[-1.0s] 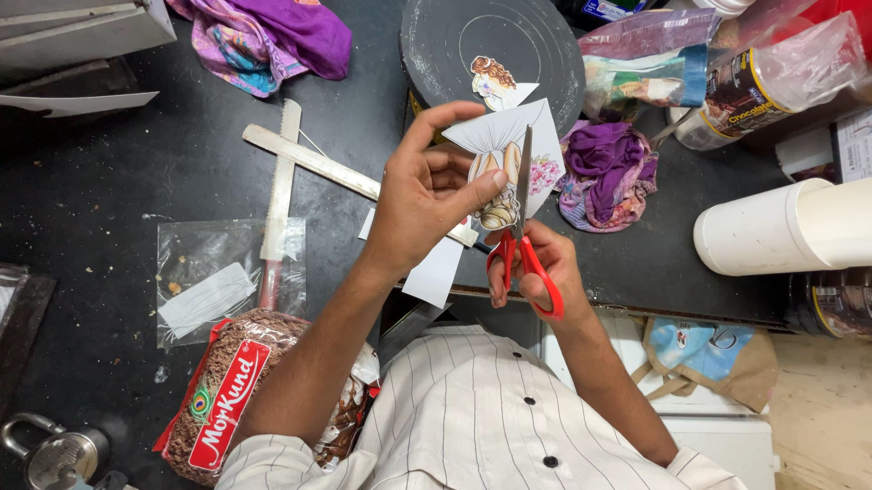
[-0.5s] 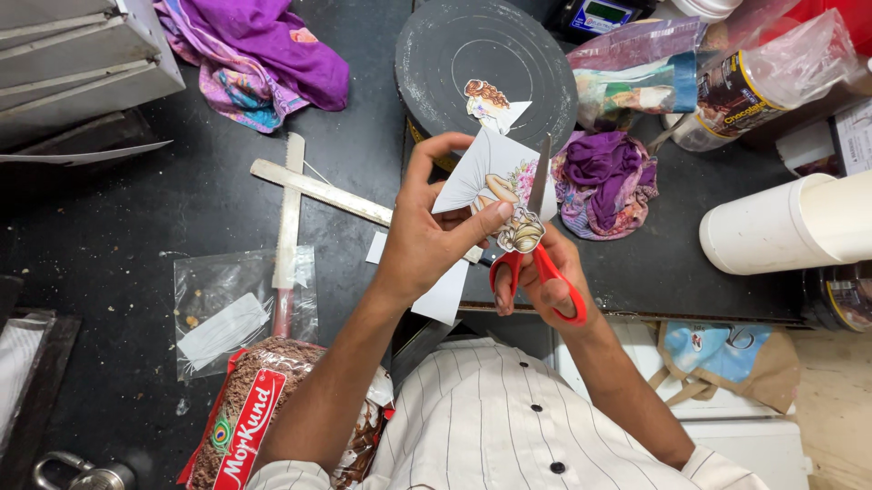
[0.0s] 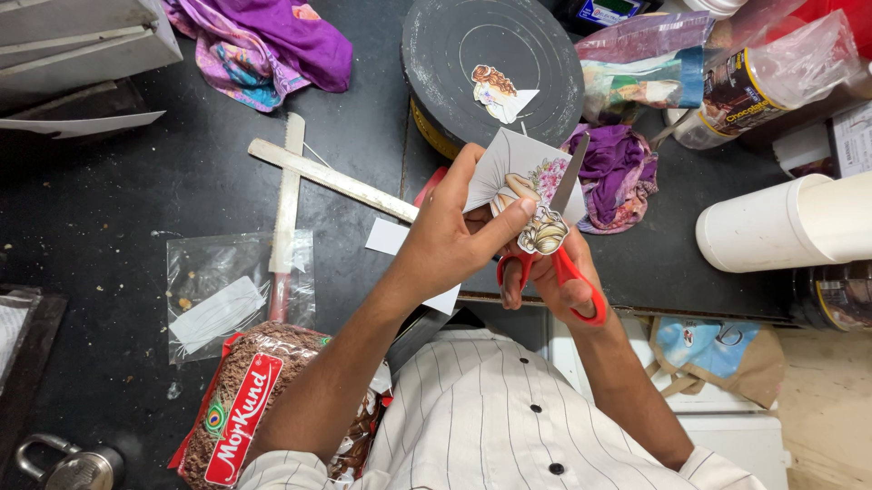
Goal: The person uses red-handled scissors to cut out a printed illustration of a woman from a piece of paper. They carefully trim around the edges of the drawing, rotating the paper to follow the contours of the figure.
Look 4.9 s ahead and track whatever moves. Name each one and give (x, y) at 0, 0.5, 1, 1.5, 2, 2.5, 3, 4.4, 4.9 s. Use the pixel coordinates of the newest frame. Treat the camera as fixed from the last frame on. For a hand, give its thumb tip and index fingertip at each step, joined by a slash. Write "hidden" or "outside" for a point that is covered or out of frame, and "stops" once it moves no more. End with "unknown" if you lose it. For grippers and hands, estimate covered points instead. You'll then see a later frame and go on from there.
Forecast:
red-handled scissors: (544, 237) (558, 223) (549, 219) (547, 234) (551, 237) (547, 236) (537, 234) stops
paper with printed woman and pink flowers: (526, 188) (530, 191) (516, 197) (522, 206) (525, 207) (522, 214) (508, 211) (501, 220) (509, 220)
left hand: (527, 206)/(519, 169) (532, 215)/(537, 214) (525, 221)/(525, 235) (530, 214)/(534, 205) (531, 210)/(527, 206) (525, 221)/(525, 214) (516, 207)/(516, 208) (508, 223)/(508, 218) (516, 220)/(514, 219)
right hand: (592, 296)/(516, 199) (584, 285)/(522, 211) (566, 281)/(520, 220) (558, 295)/(514, 228) (558, 298)/(516, 238) (566, 298)/(512, 230) (548, 298)/(503, 242) (548, 310)/(497, 250) (552, 302)/(500, 238)

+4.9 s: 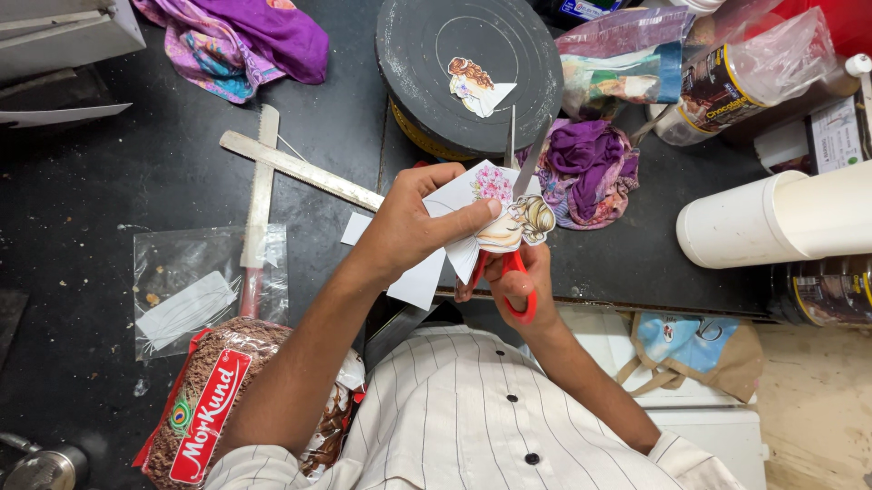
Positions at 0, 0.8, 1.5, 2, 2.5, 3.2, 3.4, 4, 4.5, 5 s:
red-handled scissors: (512, 226) (511, 226) (510, 222) (512, 221) (510, 222) (525, 221) (524, 224) (539, 220) (530, 223) (515, 234)
paper with printed woman and pink flowers: (486, 208) (479, 204) (474, 189) (477, 193) (472, 189) (489, 191) (485, 192) (506, 196) (493, 200) (469, 206)
left hand: (493, 208)/(492, 207) (485, 200)/(483, 200) (484, 182)/(479, 184) (492, 188)/(480, 192) (490, 182)/(481, 162) (502, 189)/(498, 171) (500, 190)/(496, 172) (515, 197)/(508, 181) (502, 202)/(494, 187) (483, 210)/(478, 188)
right hand: (530, 291)/(480, 227) (521, 290)/(483, 235) (519, 276)/(489, 222) (537, 271)/(484, 216) (535, 276)/(486, 203) (548, 279)/(500, 220) (542, 279)/(499, 219) (574, 278)/(498, 214) (557, 285)/(501, 219) (532, 290)/(488, 218)

